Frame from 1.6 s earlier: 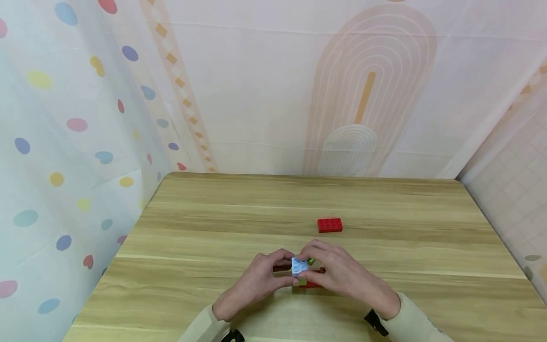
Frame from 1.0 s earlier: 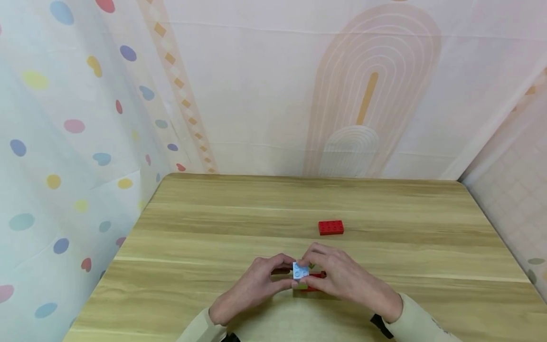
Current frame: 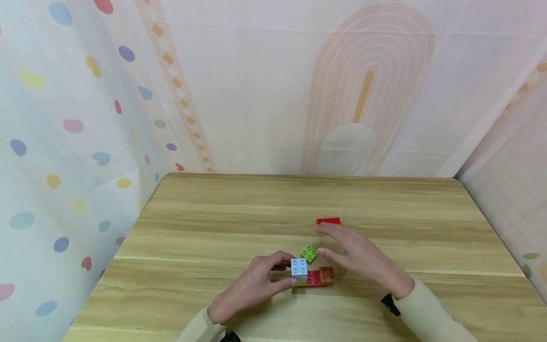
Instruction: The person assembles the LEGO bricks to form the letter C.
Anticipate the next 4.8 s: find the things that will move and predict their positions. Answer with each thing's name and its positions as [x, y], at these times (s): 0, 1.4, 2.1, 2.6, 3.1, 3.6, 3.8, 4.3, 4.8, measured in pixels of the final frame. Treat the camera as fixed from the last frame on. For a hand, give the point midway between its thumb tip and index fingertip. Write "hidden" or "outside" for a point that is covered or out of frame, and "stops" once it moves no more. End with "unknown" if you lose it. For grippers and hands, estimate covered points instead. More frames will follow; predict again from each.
red rectangular brick: [328, 221] [328, 225] [329, 225] [331, 225] [332, 230] [331, 236] [330, 237] [327, 245] [320, 255]
right hand: [303, 239] [310, 222] [313, 223] [314, 225] [314, 229] [313, 234] [312, 236] [308, 245] [301, 255]

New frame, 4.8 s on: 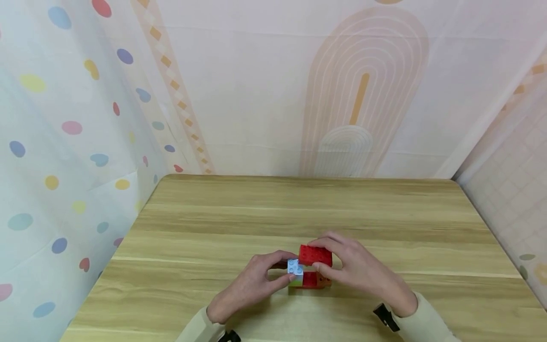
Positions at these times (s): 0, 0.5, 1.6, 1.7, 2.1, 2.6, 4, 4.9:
lime green square brick: [305, 253] [305, 253] [305, 253] [305, 253] [305, 253] [305, 253] [307, 248] [321, 241]
right hand: [297, 256] [294, 261] [294, 264] [293, 262] [303, 244] [296, 241] [293, 248] [306, 240]

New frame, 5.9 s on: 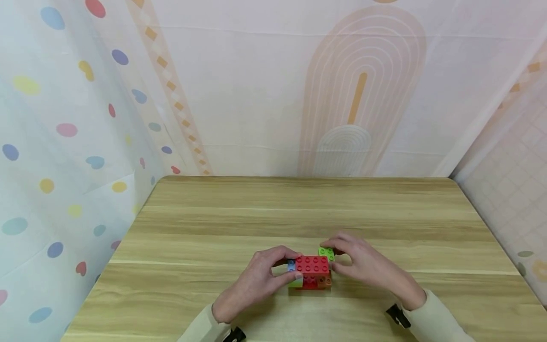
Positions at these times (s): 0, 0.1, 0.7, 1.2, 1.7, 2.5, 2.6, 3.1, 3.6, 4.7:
lime green square brick: [327, 254] [327, 258] [329, 267] [330, 268] [330, 268] [331, 268] [330, 268] [326, 276] stops
right hand: [313, 254] [312, 257] [309, 268] [308, 269] [308, 267] [310, 265] [310, 262] [305, 261] stops

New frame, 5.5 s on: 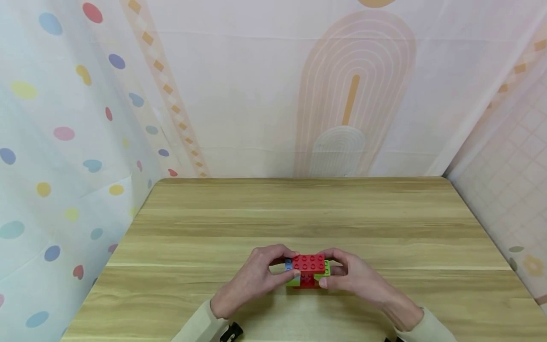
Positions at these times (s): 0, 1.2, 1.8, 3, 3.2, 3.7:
light blue square brick: [290, 265] [289, 269] hidden [290, 263] [289, 259] [289, 252]
red rectangular brick: [309, 263] [311, 264] [310, 263] [309, 260] [308, 255] [305, 244]
lime green square brick: [327, 270] [329, 268] [328, 266] [328, 265] [326, 262] [321, 254]
left hand: [288, 264] [292, 264] [291, 264] [281, 259] [280, 257] [279, 249]
right hand: [304, 266] [308, 266] [307, 265] [309, 261] [309, 257] [307, 248]

